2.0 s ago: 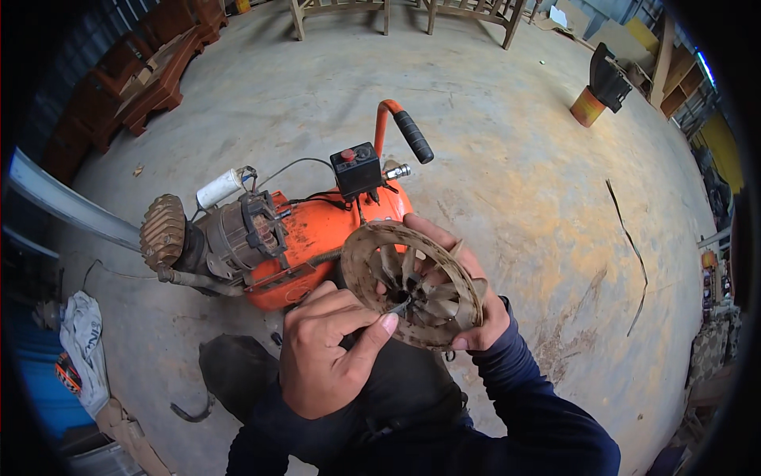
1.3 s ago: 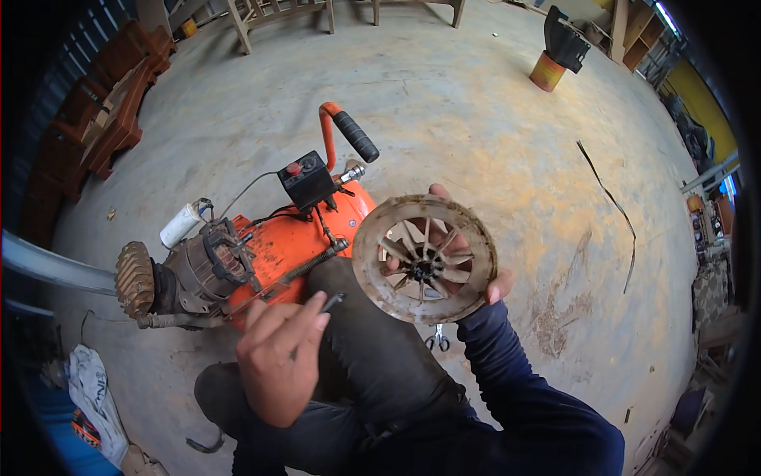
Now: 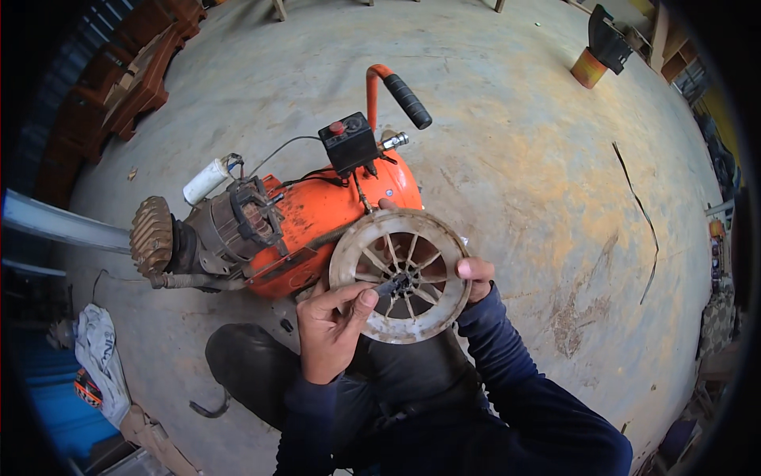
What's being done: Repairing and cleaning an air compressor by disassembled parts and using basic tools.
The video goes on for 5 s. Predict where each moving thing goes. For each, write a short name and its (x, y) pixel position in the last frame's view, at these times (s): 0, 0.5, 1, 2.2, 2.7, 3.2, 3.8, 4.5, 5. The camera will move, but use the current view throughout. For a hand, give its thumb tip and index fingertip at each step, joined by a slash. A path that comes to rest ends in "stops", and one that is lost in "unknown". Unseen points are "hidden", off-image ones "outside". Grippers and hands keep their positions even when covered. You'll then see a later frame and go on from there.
dirty plastic fan wheel: (400, 277) (377, 264) (389, 285) (368, 292) (354, 280) (308, 291) (313, 306) (342, 322) (300, 309)
short dark grey strip: (388, 287) (380, 278) (422, 274) (388, 301) (460, 276) (396, 327) (328, 320) (329, 326) (329, 329)
left hand: (373, 294)/(371, 286) (375, 295)/(371, 286) (376, 308)/(370, 287) (353, 326)/(349, 316) (330, 306)/(305, 283) (324, 295)/(339, 286) (326, 309)/(355, 288) (308, 300)/(337, 287) (320, 316)/(348, 306)
right hand: (460, 267)/(395, 216) (387, 312)/(386, 290) (428, 288)/(430, 281) (400, 307)/(406, 313) (443, 283)/(457, 280) (397, 324)/(406, 320) (350, 329)/(356, 328) (351, 341)/(348, 335) (377, 321)/(384, 310)

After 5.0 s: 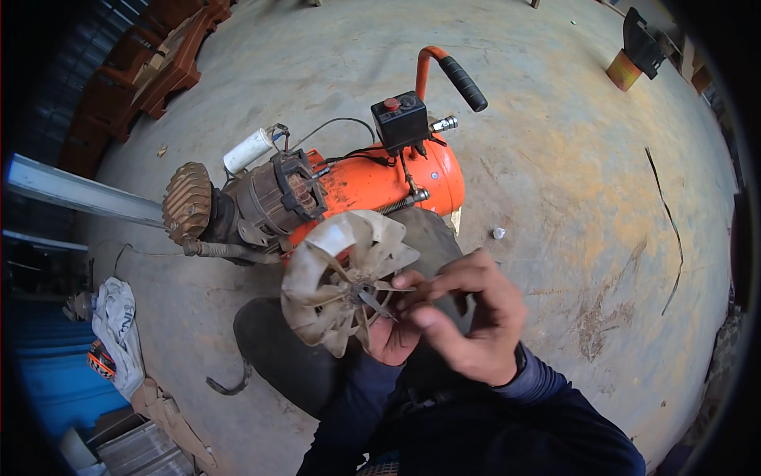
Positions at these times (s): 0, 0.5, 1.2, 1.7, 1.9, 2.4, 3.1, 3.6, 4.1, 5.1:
dirty plastic fan wheel: (347, 282) (350, 265) (347, 243) (337, 244) (347, 241) (357, 257) (355, 261) (362, 269) (357, 281) (354, 291)
short dark grey strip: (376, 305) (370, 285) (364, 274) (353, 269) (367, 262) (370, 265) (376, 280) (385, 279) hidden hidden
black-handled scissors: (494, 293) (494, 293) (509, 272) (518, 179) (431, 271) (371, 290) (355, 297) hidden hidden (375, 329)
left hand: (368, 290)/(397, 282) (365, 273)/(389, 264) (326, 282)/(394, 245) (322, 273)/(381, 241) (322, 281)/(380, 243) (310, 300)/(343, 243) (343, 287)/(372, 255) (345, 304)/(374, 260) (331, 298)/(357, 254) (325, 287)/(378, 267)
right hand: (435, 295)/(444, 284) (514, 290)/(510, 287) (491, 280)/(491, 284) (475, 279)/(472, 256) (416, 295)/(414, 264) (386, 277)/(393, 268) (383, 295)/(390, 279) (398, 281)/(402, 278) (380, 298)/(376, 283) (429, 347)/(404, 323)

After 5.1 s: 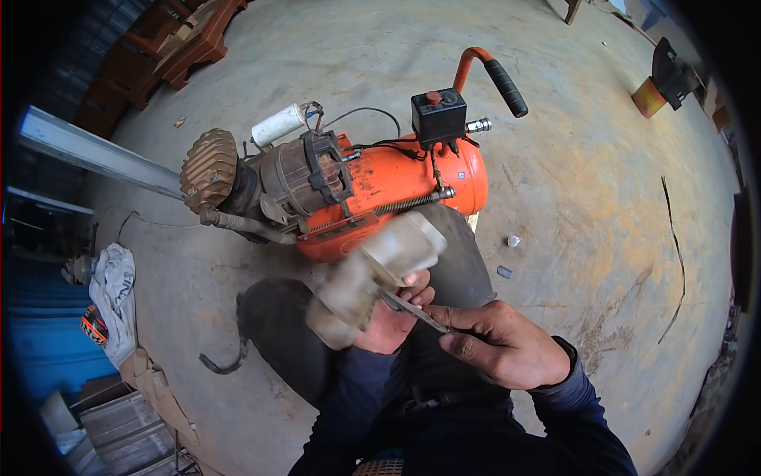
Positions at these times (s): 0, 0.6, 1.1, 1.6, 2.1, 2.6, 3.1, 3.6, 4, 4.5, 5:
dirty plastic fan wheel: (375, 280) (399, 354) (406, 384) (419, 380) (417, 366) (385, 305) (315, 257) (350, 238) (385, 249) (417, 276) (421, 286)
short dark grey strip: hidden hidden hidden hidden hidden hidden (329, 278) (376, 245) hidden hidden hidden
black-handled scissors: (422, 315) hidden hidden hidden hidden hidden hidden (503, 316) hidden hidden hidden
left hand: (344, 273)/(402, 258) (319, 396)/(396, 292) (344, 424)/(415, 331) (377, 435)/(428, 332) (378, 424)/(418, 322) (312, 306)/(371, 255) (315, 286)/(357, 255) (330, 267)/(375, 238) (341, 287)/(364, 239) (394, 314)/(352, 254) (423, 326)/(360, 276)
right hand: (449, 344)/(425, 317) (449, 356)/(432, 345) (449, 374)/(430, 360) (449, 371)/(435, 352) (449, 363)/(432, 345) (458, 322)/(440, 301) (500, 304)/(501, 303) (489, 246)/(487, 238) (399, 272)/(398, 254) (433, 271)/(413, 248) (477, 258)/(418, 238)

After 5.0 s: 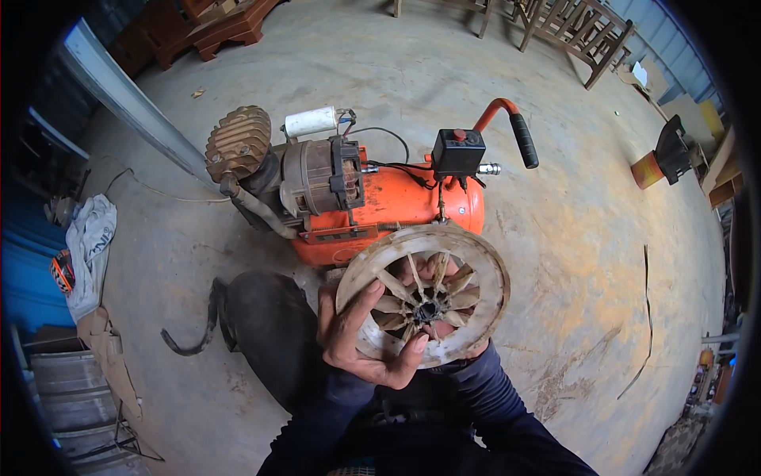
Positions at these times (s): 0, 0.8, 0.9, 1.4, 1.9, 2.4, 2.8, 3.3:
dirty plastic fan wheel: (424, 297) (424, 240) (416, 239) (408, 251) (413, 259) (412, 267) (423, 263) (426, 267)
left hand: (423, 333)/(379, 276) (412, 269)/(386, 218) (401, 264)/(378, 220) (385, 265)/(391, 252) (386, 272)/(398, 262) (393, 277)/(392, 271) (406, 280)/(400, 273) (419, 298)/(418, 286)
right hand: (475, 282)/(424, 256) (496, 252)/(425, 213) (490, 247)/(422, 206) (465, 285)/(407, 218) (466, 296)/(413, 221) (466, 300)/(428, 231) (488, 286)/(451, 241) (479, 319)/(453, 255)

